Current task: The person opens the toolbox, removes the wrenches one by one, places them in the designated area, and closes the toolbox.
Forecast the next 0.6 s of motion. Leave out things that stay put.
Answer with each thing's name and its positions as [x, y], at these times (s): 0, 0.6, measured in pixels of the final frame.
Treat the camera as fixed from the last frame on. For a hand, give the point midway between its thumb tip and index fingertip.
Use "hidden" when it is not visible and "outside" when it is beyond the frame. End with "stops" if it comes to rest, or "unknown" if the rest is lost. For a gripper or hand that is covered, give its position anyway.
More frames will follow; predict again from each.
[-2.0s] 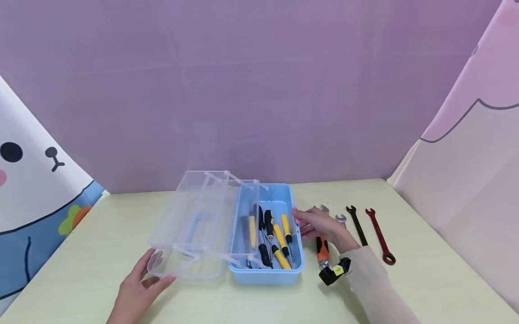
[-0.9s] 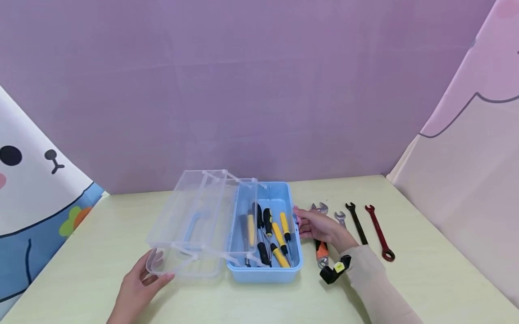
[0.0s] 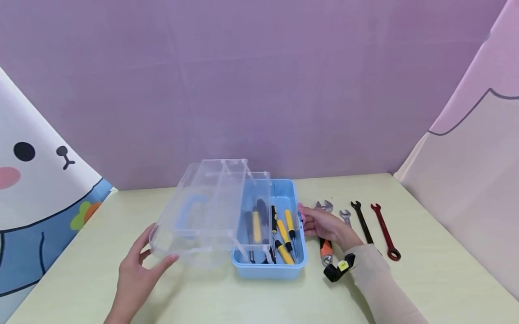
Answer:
left hand: [164, 238] [172, 230]

